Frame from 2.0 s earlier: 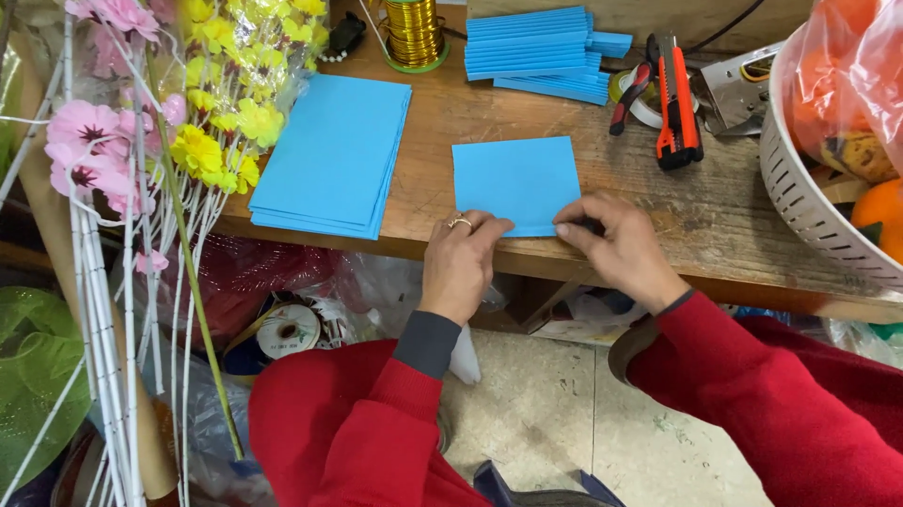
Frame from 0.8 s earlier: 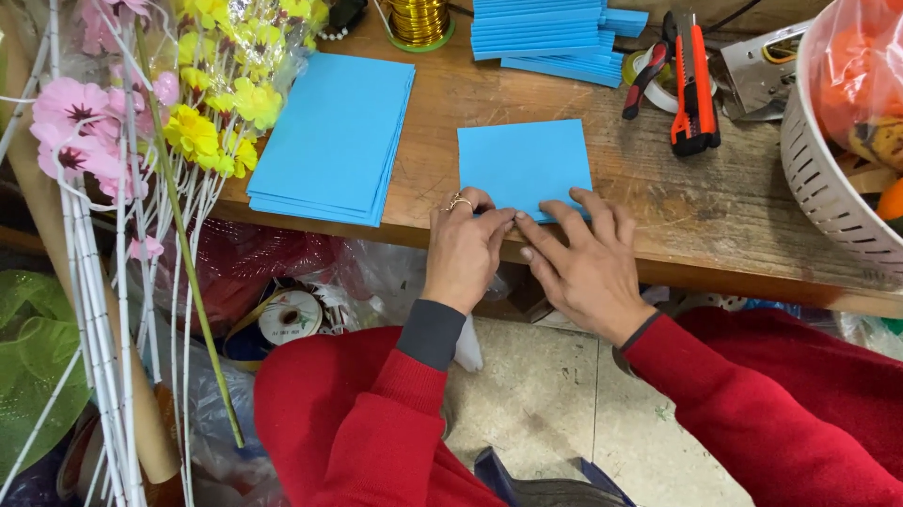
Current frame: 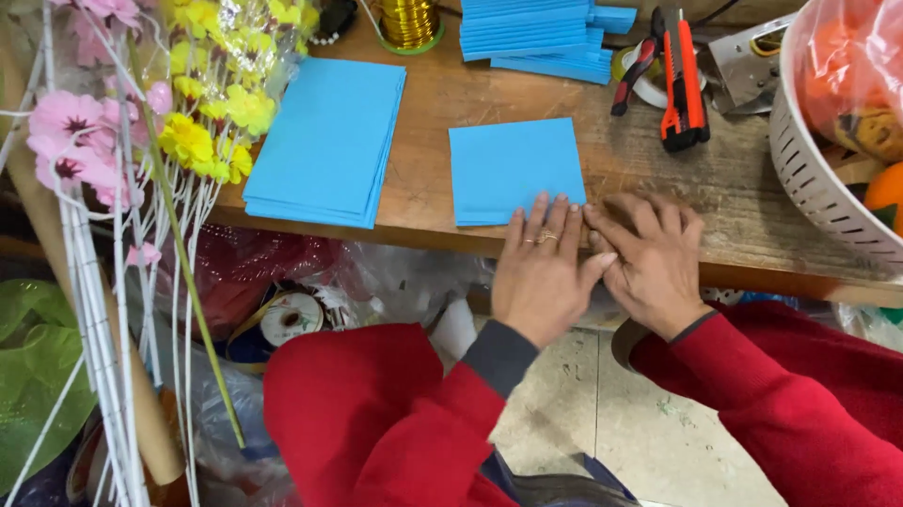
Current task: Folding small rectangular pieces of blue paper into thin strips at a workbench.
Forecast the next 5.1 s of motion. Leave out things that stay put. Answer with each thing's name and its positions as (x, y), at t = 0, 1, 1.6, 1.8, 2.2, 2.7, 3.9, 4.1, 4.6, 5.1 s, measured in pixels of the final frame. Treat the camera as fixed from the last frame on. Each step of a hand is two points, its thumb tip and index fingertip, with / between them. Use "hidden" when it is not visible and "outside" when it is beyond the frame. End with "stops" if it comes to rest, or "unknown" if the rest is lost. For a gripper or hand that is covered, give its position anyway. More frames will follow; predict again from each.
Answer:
blue paper sheet: (516, 172) (452, 195) (519, 181) (521, 183) (523, 181) (522, 179) (520, 182) (521, 178) (523, 183) (505, 209)
left hand: (601, 254)/(568, 210) (454, 234)/(443, 221) (509, 234)/(509, 212) (498, 236)/(503, 219) (497, 220)/(509, 214) (505, 220)/(506, 212) (498, 223)/(500, 213) (517, 228)/(508, 209) (500, 255)/(468, 206) (493, 250)/(480, 260)
right hand: (596, 238)/(584, 214) (555, 265)/(549, 225) (582, 226)/(565, 217) (575, 232)/(566, 217) (563, 223)/(559, 215) (561, 216)/(562, 207) (574, 241)/(561, 220) (583, 240)/(569, 219) (593, 244)/(576, 220) (581, 266)/(556, 247)

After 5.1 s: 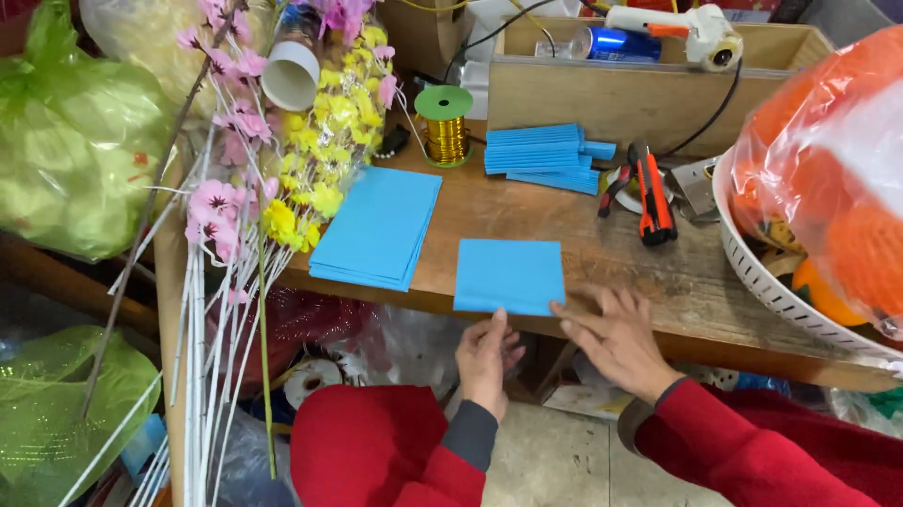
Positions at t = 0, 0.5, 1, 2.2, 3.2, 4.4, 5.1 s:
blue paper sheet: (509, 277) (498, 237) (524, 263) (529, 262) (524, 259) (478, 285) (504, 269)
left hand: (498, 310)/(488, 321) (505, 273)/(514, 247) (503, 303)/(515, 291) (513, 290)/(516, 288) (508, 292)/(510, 287) (481, 294)/(472, 292) (510, 296)/(521, 281)
right hand: (569, 324)/(549, 309) (563, 298)/(558, 262) (563, 304)/(558, 291) (554, 287)/(552, 280) (580, 307)/(569, 291) (553, 325)/(541, 297) (567, 299)/(563, 278)

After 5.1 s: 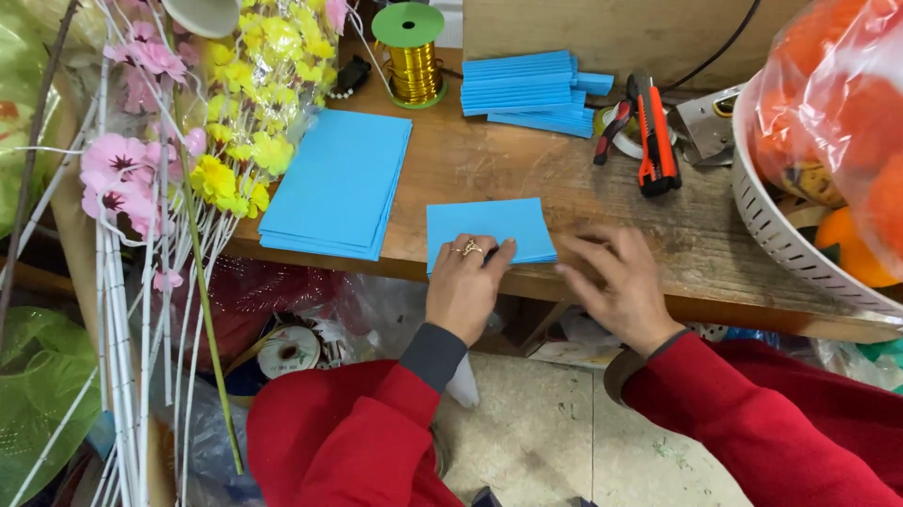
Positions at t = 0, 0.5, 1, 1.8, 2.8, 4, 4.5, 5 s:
blue paper sheet: (490, 231) (511, 226) (514, 224) (518, 225) (513, 223) (467, 195) (516, 230) (516, 234)
left hand: (497, 262)/(509, 244) (495, 267)/(506, 253) (499, 256)/(504, 248) (501, 256)/(505, 249) (562, 291)/(540, 246) (464, 234)/(465, 204) (480, 272)/(497, 243) (488, 276)/(498, 260)
right hand: (562, 265)/(558, 241) (553, 265)/(544, 253) (547, 251)/(544, 243) (547, 251)/(545, 241) (575, 272)/(565, 252) (535, 235)/(547, 212) (569, 268)/(554, 246) (555, 266)/(550, 260)

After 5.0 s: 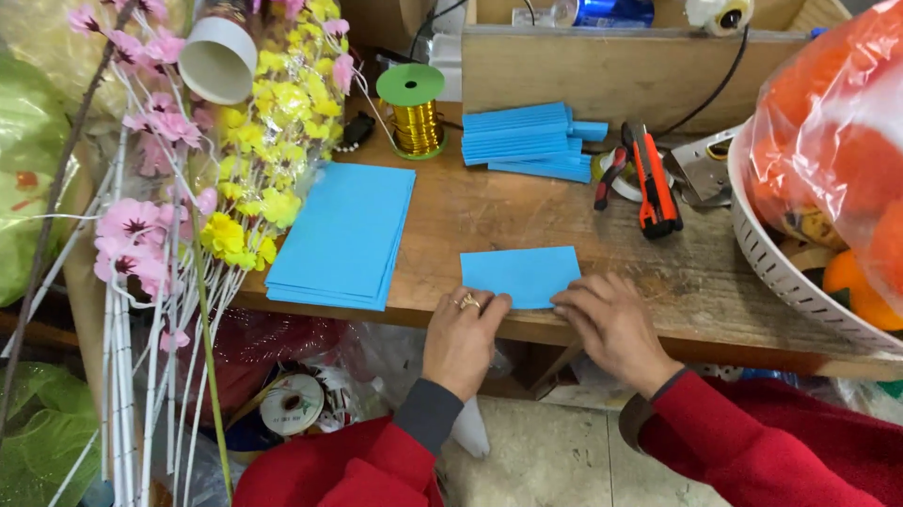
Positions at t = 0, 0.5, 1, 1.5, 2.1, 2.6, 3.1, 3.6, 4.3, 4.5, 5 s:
blue paper sheet: (521, 277) (526, 271) (527, 270) (525, 265) (527, 266) (526, 265) (497, 291) (501, 267) (566, 268) (554, 269) (531, 278)
left hand: (495, 319)/(504, 303) (508, 291)/(509, 288) (508, 294)/(510, 290) (505, 290)/(509, 288) (516, 301)/(513, 286) (487, 314)/(474, 275) (480, 323)/(485, 322) (488, 293)/(479, 293) (525, 286)/(525, 283) (526, 287)/(532, 283) (517, 300)/(525, 291)
right hand: (560, 308)/(554, 302) (558, 287)/(559, 279) (565, 287)/(561, 280) (526, 312)/(517, 292) (590, 307)/(575, 289) (590, 307)/(577, 286) (563, 344)/(543, 321) (576, 314)/(568, 280) (625, 286)/(634, 251) (592, 307)/(601, 259) (573, 304)/(568, 282)

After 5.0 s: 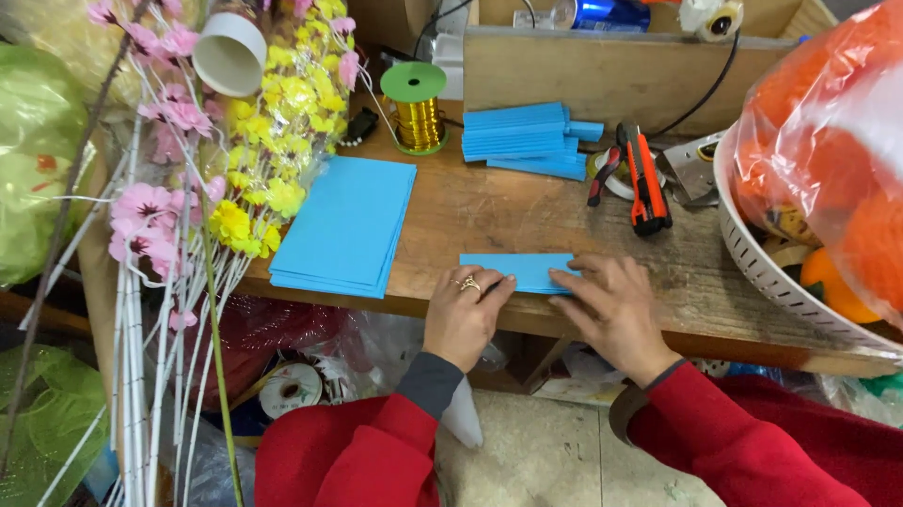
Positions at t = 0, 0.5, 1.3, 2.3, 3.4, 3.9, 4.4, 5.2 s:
blue paper sheet: (519, 272) (525, 280) (524, 276) (527, 279) (486, 307) (505, 258) (533, 266) (530, 283)
left hand: (505, 292)/(513, 284) (501, 298)/(517, 293) (509, 298)/(513, 290) (506, 302)/(510, 294) (482, 320)/(485, 319) (500, 283)/(504, 258) (501, 289)/(508, 271) (508, 291)/(518, 288)
right hand: (558, 297)/(554, 276) (548, 299)/(545, 294) (550, 293)/(548, 284) (576, 311)/(564, 292) (553, 344)/(535, 319) (586, 304)/(586, 268) (570, 288)/(561, 282) (555, 296)/(552, 288)

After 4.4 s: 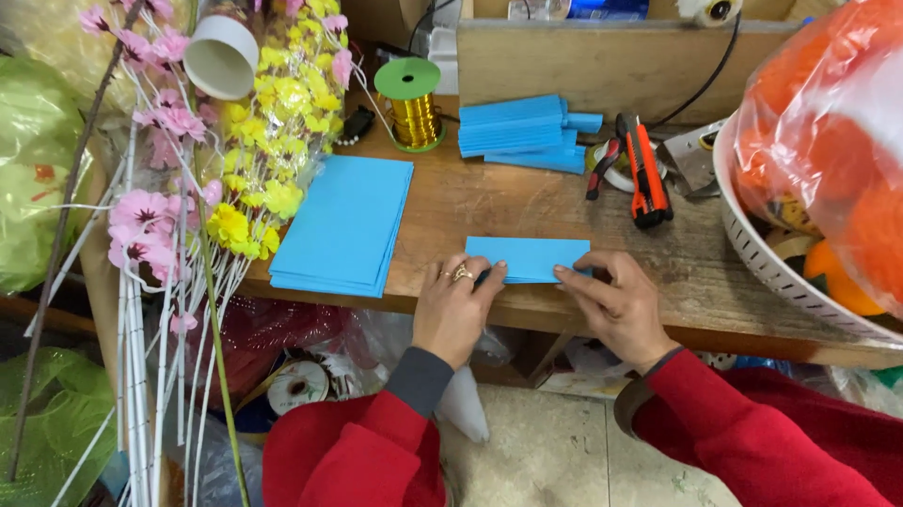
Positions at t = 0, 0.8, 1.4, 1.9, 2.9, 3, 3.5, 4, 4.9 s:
blue paper sheet: (528, 259) (527, 276) (531, 272) (528, 268) (528, 273) (530, 275) (474, 299) (519, 265) (529, 281)
left hand: (496, 282)/(503, 265) (504, 285)/(515, 281) (511, 288)/(515, 281) (508, 284)/(513, 280) (496, 314)/(477, 269) (499, 315)/(475, 271) (473, 305)/(471, 310) (517, 271)/(514, 276) (508, 297)/(514, 293)
right hand: (566, 281)/(556, 275) (552, 289)/(549, 281) (554, 282)/(553, 273) (524, 305)/(518, 280) (586, 304)/(572, 277) (588, 307)/(576, 284) (545, 342)/(532, 315) (552, 283)/(534, 262) (555, 297)/(545, 288)

